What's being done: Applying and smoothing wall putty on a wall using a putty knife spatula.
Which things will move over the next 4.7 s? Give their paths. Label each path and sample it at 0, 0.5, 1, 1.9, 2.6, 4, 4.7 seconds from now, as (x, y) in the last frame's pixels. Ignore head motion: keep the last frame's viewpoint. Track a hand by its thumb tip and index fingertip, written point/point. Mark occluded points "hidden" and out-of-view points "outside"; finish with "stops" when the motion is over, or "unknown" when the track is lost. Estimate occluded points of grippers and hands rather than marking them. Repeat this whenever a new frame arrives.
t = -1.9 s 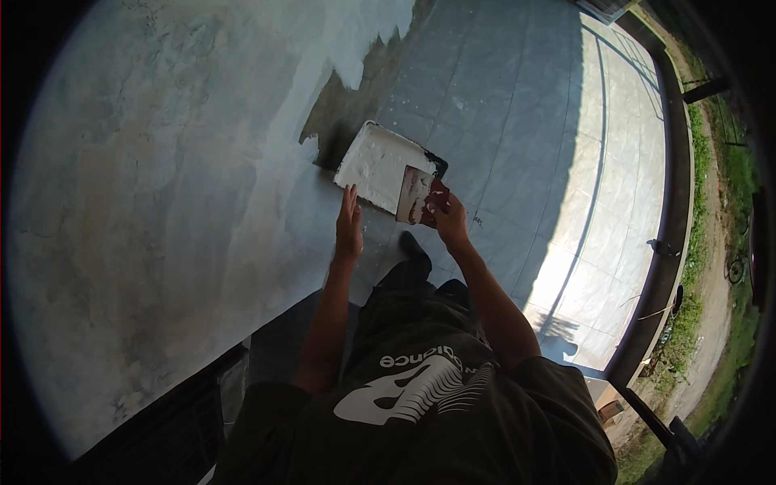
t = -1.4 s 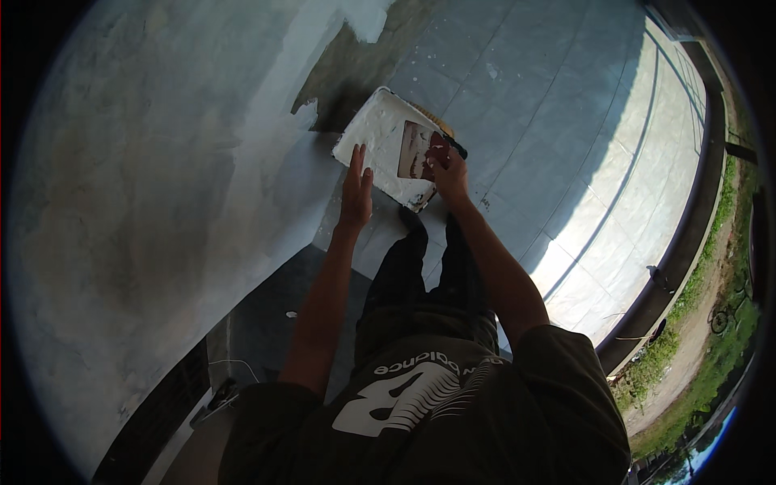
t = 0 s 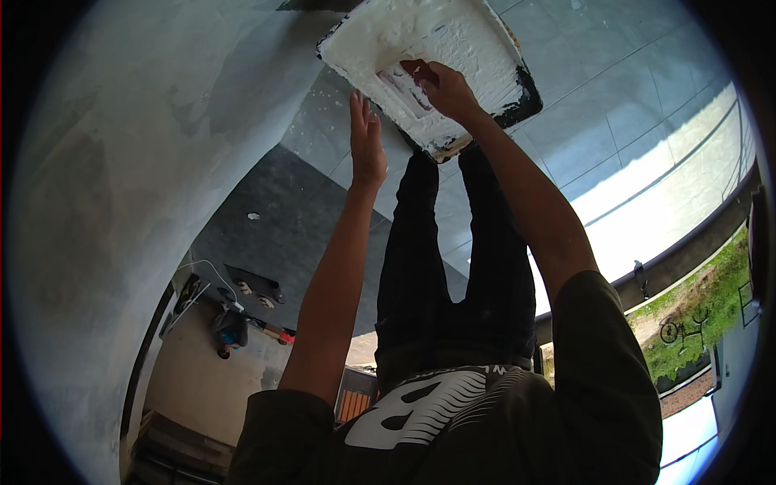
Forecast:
red-handled putty knife: (409, 84) (405, 83) (401, 72) (425, 68) (452, 90) (721, 121) hidden
right hand: (420, 82)/(423, 72) (414, 84)/(416, 75) (409, 75)/(410, 64) (437, 67)/(434, 60) (470, 96)/(459, 85) (723, 146)/(721, 128) unknown

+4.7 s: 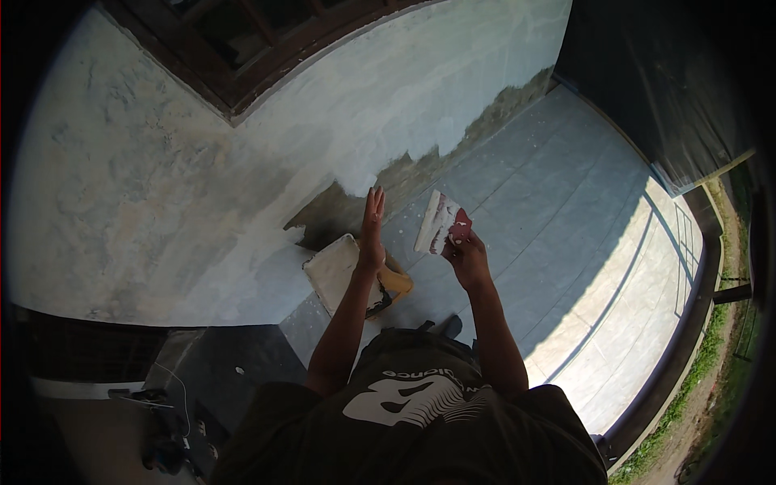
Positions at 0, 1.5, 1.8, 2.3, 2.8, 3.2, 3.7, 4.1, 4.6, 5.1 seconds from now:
red-handled putty knife: (443, 224) (340, 134) (340, 123) (269, 138) (266, 119) (308, 138) (249, 163) (260, 126) (297, 128) (271, 172)
right hand: (452, 238)/(450, 227) (345, 146)/(349, 135) (340, 131)/(344, 121) (279, 152)/(279, 134) (275, 139)/(274, 117) (300, 150)/(301, 144) (262, 175)/(261, 155) (267, 148)/(268, 123) (294, 146)/(297, 129) (267, 184)/(269, 169)

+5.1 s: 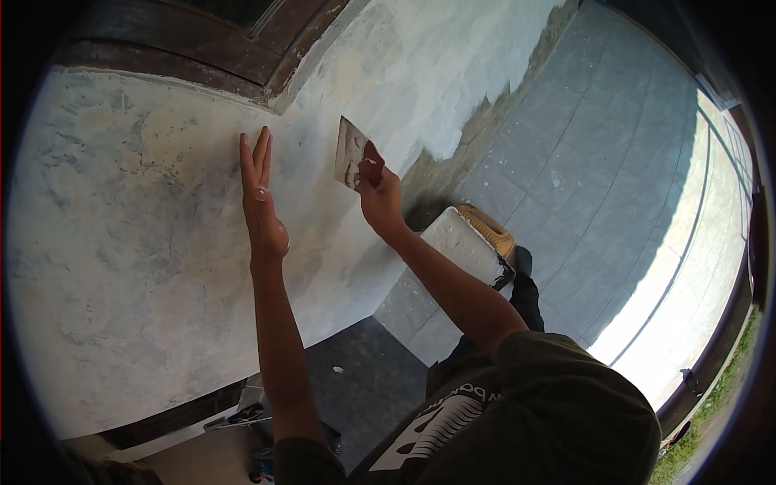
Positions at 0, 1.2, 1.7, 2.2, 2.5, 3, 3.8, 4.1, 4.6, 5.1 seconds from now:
red-handled putty knife: (358, 158) (335, 110) (301, 124) (398, 181) (409, 42) (307, 163) (376, 159) (356, 71) (377, 92) (367, 167)
left hand: (261, 184)/(248, 129) (274, 182)/(255, 126) (239, 210)/(219, 139) (237, 240)/(218, 162) (263, 236)/(241, 163) (258, 239)/(236, 161) (225, 201)/(211, 124) (256, 139)/(248, 79) (235, 166)/(229, 91) (259, 142)/(240, 77)
right hand: (357, 176)/(353, 154) (350, 134)/(345, 104) (322, 154)/(320, 117) (402, 198)/(399, 177) (413, 62)/(413, 41) (331, 180)/(316, 154) (378, 195)/(370, 171) (366, 102)/(363, 70) (364, 125)/(376, 92) (372, 189)/(369, 165)

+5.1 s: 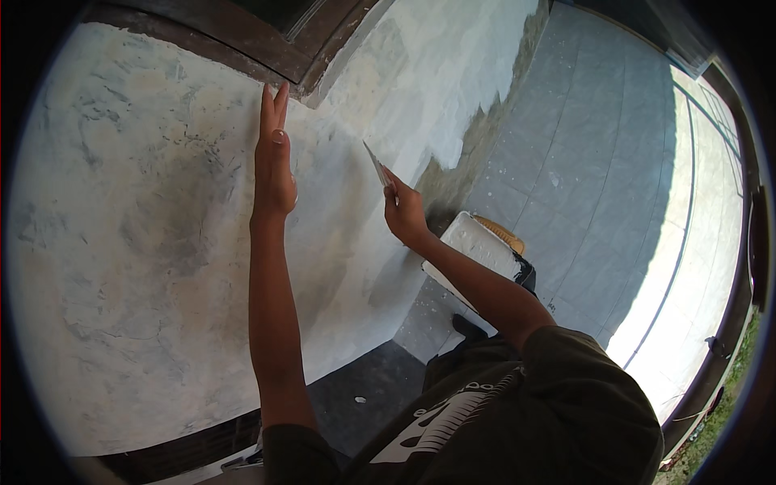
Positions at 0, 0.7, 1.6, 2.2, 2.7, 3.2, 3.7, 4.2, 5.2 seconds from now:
red-handled putty knife: (381, 171) (326, 128) (384, 216) (387, 58) (382, 104) (385, 207) (367, 116) (361, 100) (352, 109)
left hand: (300, 122)/(277, 74) (310, 91)/(298, 52) (290, 94)/(294, 57) (296, 94)/(303, 58) (292, 97)/(300, 61) (289, 99)/(298, 63) (295, 97)/(303, 61) stops
right hand: (387, 191)/(382, 169) (342, 157)/(336, 125) (392, 230)/(383, 217) (397, 79)/(394, 57) (378, 130)/(380, 105) (395, 221)/(386, 204) (372, 139)/(373, 112) (355, 135)/(360, 109) (358, 140)/(355, 110)

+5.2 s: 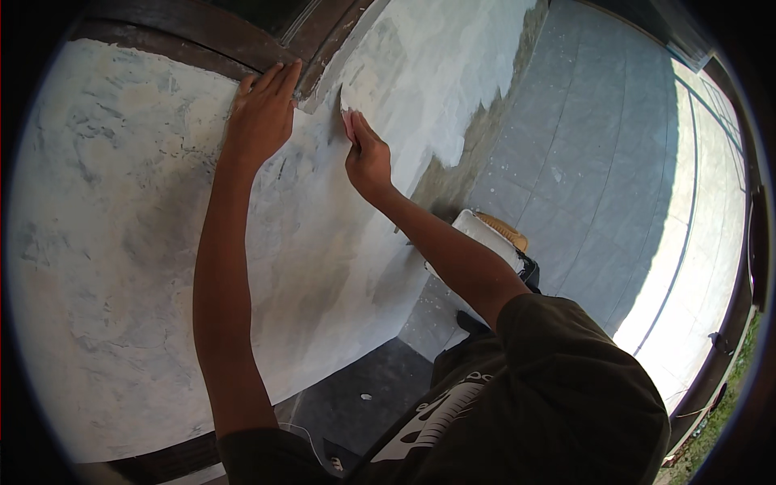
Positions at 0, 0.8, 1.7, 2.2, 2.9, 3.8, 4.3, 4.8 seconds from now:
red-handled putty knife: (347, 114) (374, 256) (346, 107) (365, 99) (434, 222) (373, 50) (333, 160) (352, 95)
left hand: (285, 102)/(293, 64) (284, 102)/(290, 65) (283, 104)/(289, 66) (285, 101)/(291, 63) (294, 87)/(289, 51) (290, 107)/(289, 66) stops
right hand: (354, 145)/(349, 114) (390, 267)/(374, 252) (365, 132)/(354, 102) (356, 138)/(356, 111) (442, 232)/(437, 223) (377, 84)/(380, 48) (355, 184)/(342, 154) (370, 122)/(361, 90)

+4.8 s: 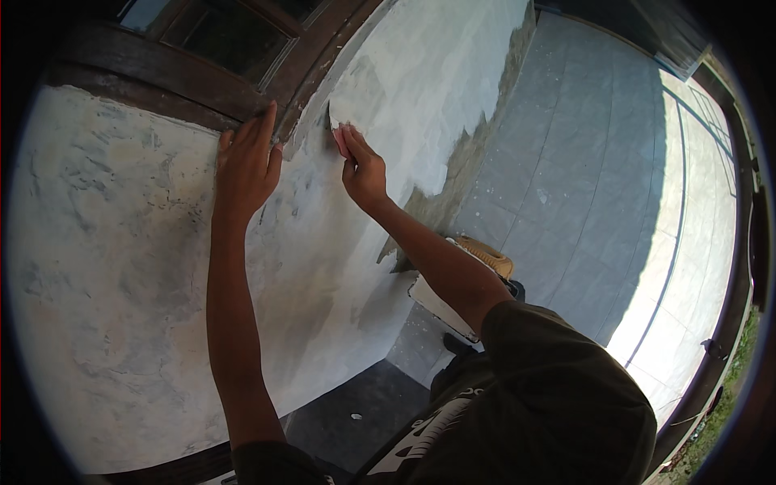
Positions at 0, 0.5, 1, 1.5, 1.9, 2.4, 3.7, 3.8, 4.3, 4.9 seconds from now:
red-handled putty knife: (338, 130) (389, 102) (384, 163) (338, 188) (388, 121) (383, 179) (380, 196) (385, 146) (329, 269) (351, 289)
right hand: (355, 156)/(347, 126) (389, 129)/(387, 107) (395, 186)/(388, 161) (360, 206)/(346, 185) (390, 146)/(388, 129) (394, 201)/(386, 176) (389, 218)/(384, 197) (391, 173)/(389, 150) (349, 271)/(337, 256) (373, 301)/(357, 283)

